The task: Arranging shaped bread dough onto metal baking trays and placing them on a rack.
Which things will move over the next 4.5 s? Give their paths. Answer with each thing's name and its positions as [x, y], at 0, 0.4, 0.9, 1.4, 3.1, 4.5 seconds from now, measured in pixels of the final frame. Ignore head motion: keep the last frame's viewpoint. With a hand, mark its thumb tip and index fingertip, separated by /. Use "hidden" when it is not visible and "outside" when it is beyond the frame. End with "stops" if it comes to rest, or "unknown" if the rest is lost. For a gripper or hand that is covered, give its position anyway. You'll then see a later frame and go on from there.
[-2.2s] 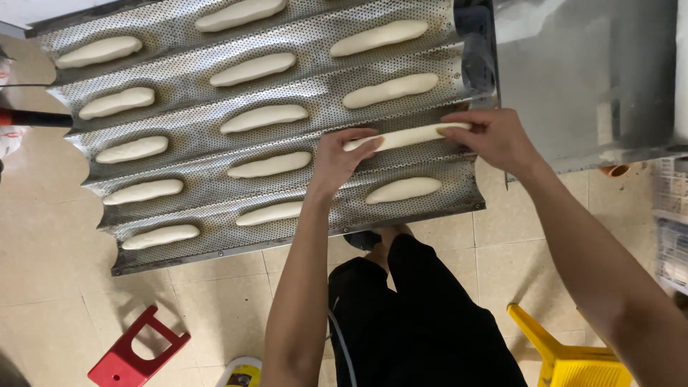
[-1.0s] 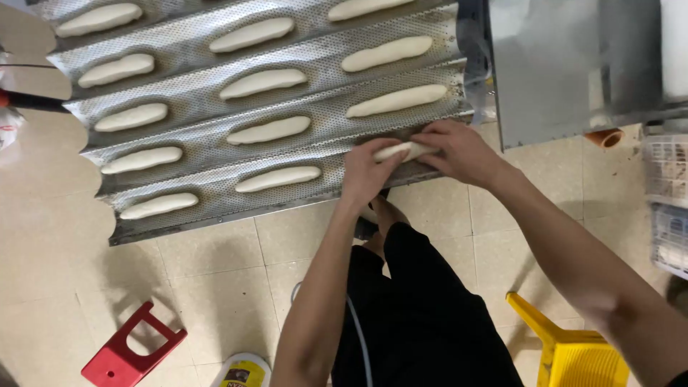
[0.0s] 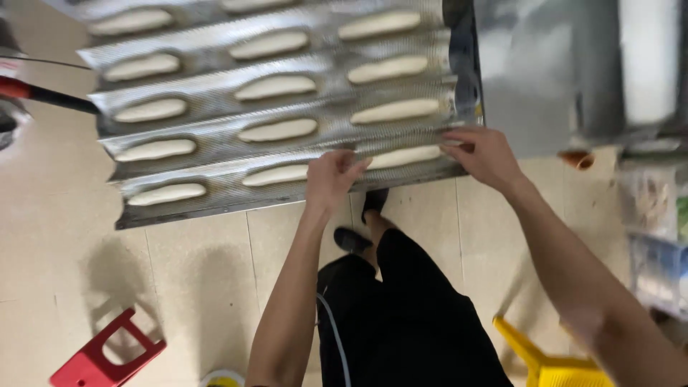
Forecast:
shaped bread dough piece: [403, 157] [390, 215] [390, 215] [390, 215] [390, 215] hidden
perforated metal baguette tray: hidden hidden outside outside [302, 333] [361, 22]
shaped bread dough piece: hidden hidden hidden hidden [192, 385] outside
shaped bread dough piece: hidden hidden hidden hidden outside [190, 39]
shaped bread dough piece: hidden hidden hidden hidden outside [191, 84]
shaped bread dough piece: hidden hidden hidden hidden outside [192, 143]
shaped bread dough piece: hidden hidden hidden hidden [205, 242] outside
shaped bread dough piece: hidden hidden hidden hidden [242, 279] outside
shaped bread dough piece: hidden hidden hidden hidden [292, 298] outside
shaped bread dough piece: hidden hidden hidden hidden [336, 327] [329, 20]
shaped bread dough piece: hidden hidden hidden hidden outside [270, 41]
shaped bread dough piece: hidden hidden hidden hidden [255, 126] outside
shaped bread dough piece: hidden hidden hidden hidden [305, 141] outside
shaped bread dough piece: hidden hidden hidden hidden [355, 164] outside
shaped bread dough piece: hidden hidden hidden hidden [403, 199] [514, 27]
left hand: [368, 162]/[353, 157] [265, 257]/[272, 249] outside outside outside [81, 15]/[121, 34]
right hand: [443, 149]/[442, 137] [322, 194]/[318, 184] outside outside [393, 112]/[424, 129] outside

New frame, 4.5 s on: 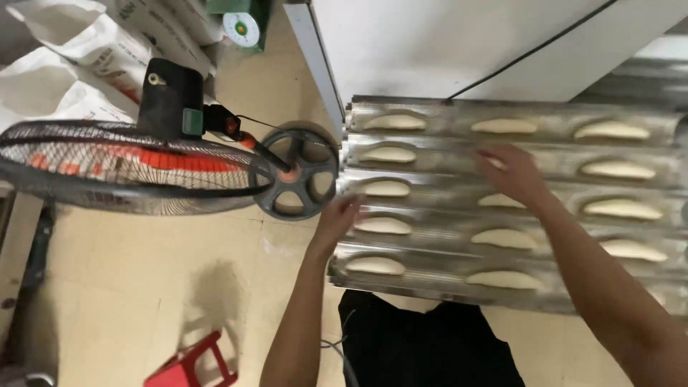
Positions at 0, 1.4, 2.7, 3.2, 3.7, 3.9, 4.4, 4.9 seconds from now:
shaped bread dough piece: [394, 123] [393, 111] stops
shaped bread dough piece: [388, 155] [388, 155] [387, 135] [384, 137] stops
shaped bread dough piece: [384, 188] [384, 188] [384, 188] [384, 188] [378, 177] [381, 175] [382, 167] [381, 167]
left hand: [365, 198]/[366, 198] [370, 104]/[365, 100] [369, 119]/[367, 123] [354, 134]/[342, 124] [366, 150]/[370, 160] [378, 165]/[376, 162] [355, 159]/[354, 157] [351, 165]/[346, 161]
right hand: [484, 155]/[481, 147] [413, 107]/[412, 98] [403, 137]/[404, 124] [410, 139]/[410, 128] [368, 179]/[364, 164] [389, 181]/[387, 165] [407, 167]/[407, 160] [412, 167]/[415, 159]

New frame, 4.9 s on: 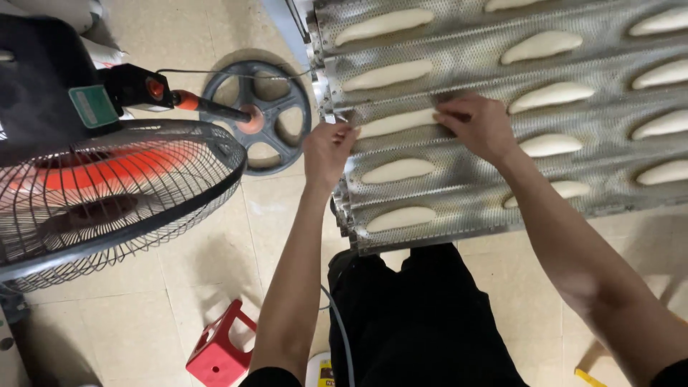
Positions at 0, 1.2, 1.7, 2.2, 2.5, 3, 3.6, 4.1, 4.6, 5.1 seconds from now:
shaped bread dough piece: [394, 123] hidden hidden hidden [411, 88] stops
shaped bread dough piece: [397, 170] [408, 170] [398, 163] [401, 145] stops
shaped bread dough piece: [401, 218] [401, 218] [401, 218] [398, 213] [401, 205] [419, 204] [416, 200] [497, 151] stops
shaped bread dough piece: [516, 2] hidden hidden hidden hidden hidden hidden outside outside outside
left hand: [361, 132]/[352, 127] [380, 166]/[371, 157] [363, 166]/[348, 156] [380, 183]/[385, 181] [398, 185]/[386, 171] [377, 186]/[373, 175] [370, 179]/[350, 169] [476, 24]/[462, 25] outside outside
right hand: [438, 114]/[438, 103] [436, 163]/[431, 148] [430, 166]/[427, 153] [390, 202]/[383, 184] [414, 193]/[407, 172] [443, 180]/[440, 163] [445, 174]/[441, 159] outside outside outside

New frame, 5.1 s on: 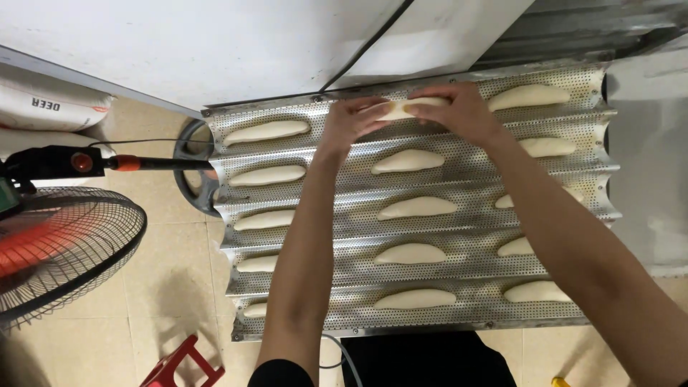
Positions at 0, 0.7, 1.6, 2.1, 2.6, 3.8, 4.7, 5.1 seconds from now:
shaped bread dough piece: [409, 161] [409, 161] [409, 157] [405, 156] [389, 143] stops
shaped bread dough piece: [417, 207] [417, 207] [417, 207] [417, 207] [393, 203] [400, 196] [388, 190] [388, 190]
shaped bread dough piece: [410, 254] [410, 254] [410, 254] [410, 254] [410, 254] [410, 254] [397, 247] [402, 241]
left hand: [388, 108]/[382, 100] [359, 126]/[350, 121] [401, 160]/[394, 143] [368, 160]/[359, 152] [386, 183]/[386, 177] [372, 202]/[354, 193] [406, 245]/[401, 231] [383, 240]/[379, 224]
right hand: [414, 113]/[412, 96] [404, 151]/[398, 138] [425, 161]/[422, 142] [440, 152]/[443, 143] [399, 205]/[393, 192] [435, 195]/[437, 184] [416, 251]/[412, 230] [428, 239]/[430, 223]

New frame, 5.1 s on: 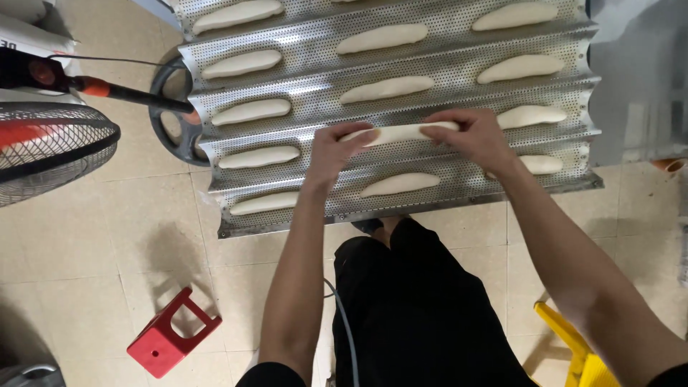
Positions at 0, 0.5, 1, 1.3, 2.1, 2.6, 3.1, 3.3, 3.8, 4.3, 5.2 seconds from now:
shaped bread dough piece: [400, 184] [400, 184] [369, 184] [389, 186] [378, 178] [465, 121] stops
shaped bread dough piece: [515, 16] [515, 16] [515, 16] [515, 16] [515, 16] [515, 16] [515, 16] [515, 16] [515, 16] [515, 16] outside
left hand: [378, 138]/[373, 127] [347, 144]/[344, 136] [363, 159]/[363, 152] [382, 165]/[389, 169] [360, 174]/[350, 167] [372, 99]/[365, 101] outside outside outside outside outside
right hand: [424, 137]/[425, 122] [427, 131]/[430, 119] [382, 183]/[373, 170] [387, 188]/[386, 172] [417, 169]/[417, 157] [479, 68]/[480, 57] outside outside outside outside outside

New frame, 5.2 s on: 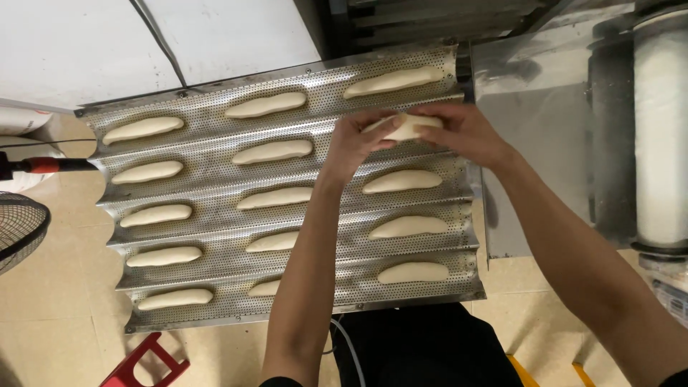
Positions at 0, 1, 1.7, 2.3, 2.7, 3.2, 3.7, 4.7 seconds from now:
shaped bread dough piece: [404, 127] [393, 139] stops
shaped bread dough piece: [409, 227] [409, 227] [409, 227] [409, 227] [409, 227] [407, 204] [409, 197] [412, 182]
left hand: [402, 123]/[394, 115] [353, 140]/[352, 132] [406, 180]/[402, 166] [367, 177]/[365, 168] [360, 182]/[348, 172] [401, 202]/[398, 196] [399, 205]/[394, 192] [373, 201]/[367, 192]
right hand: [422, 133]/[416, 114] [412, 152]/[412, 142] [417, 186]/[412, 165] [432, 169]/[434, 156] [417, 193]/[414, 182] [414, 216]/[409, 193] [417, 205]/[417, 185] [424, 220]/[418, 204]

